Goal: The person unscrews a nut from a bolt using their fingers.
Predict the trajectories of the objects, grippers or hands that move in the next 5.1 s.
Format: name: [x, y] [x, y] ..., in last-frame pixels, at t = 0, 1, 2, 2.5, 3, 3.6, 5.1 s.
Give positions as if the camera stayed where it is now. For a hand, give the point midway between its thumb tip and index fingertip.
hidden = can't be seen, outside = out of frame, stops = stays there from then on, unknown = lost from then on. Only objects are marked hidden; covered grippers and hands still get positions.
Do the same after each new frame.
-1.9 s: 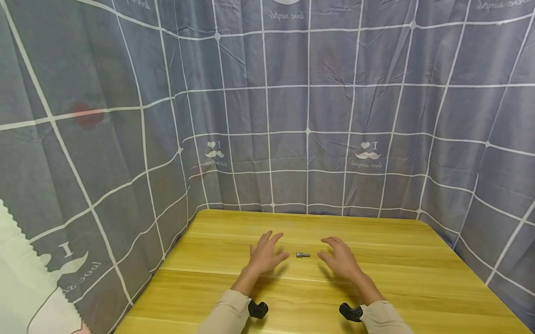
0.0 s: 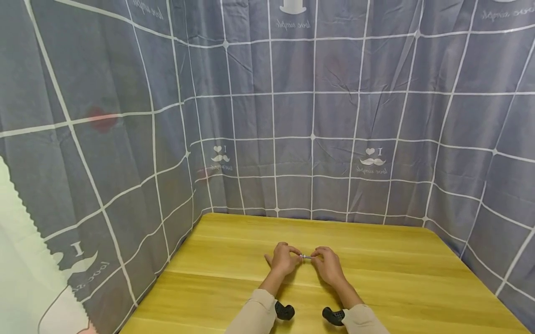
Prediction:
silver metal bolt: [307, 257] [308, 244] [307, 246] stops
small silver nut: [303, 257] [306, 244] stops
left hand: [300, 258] [302, 245] stops
right hand: [310, 258] [312, 245] [308, 245] stops

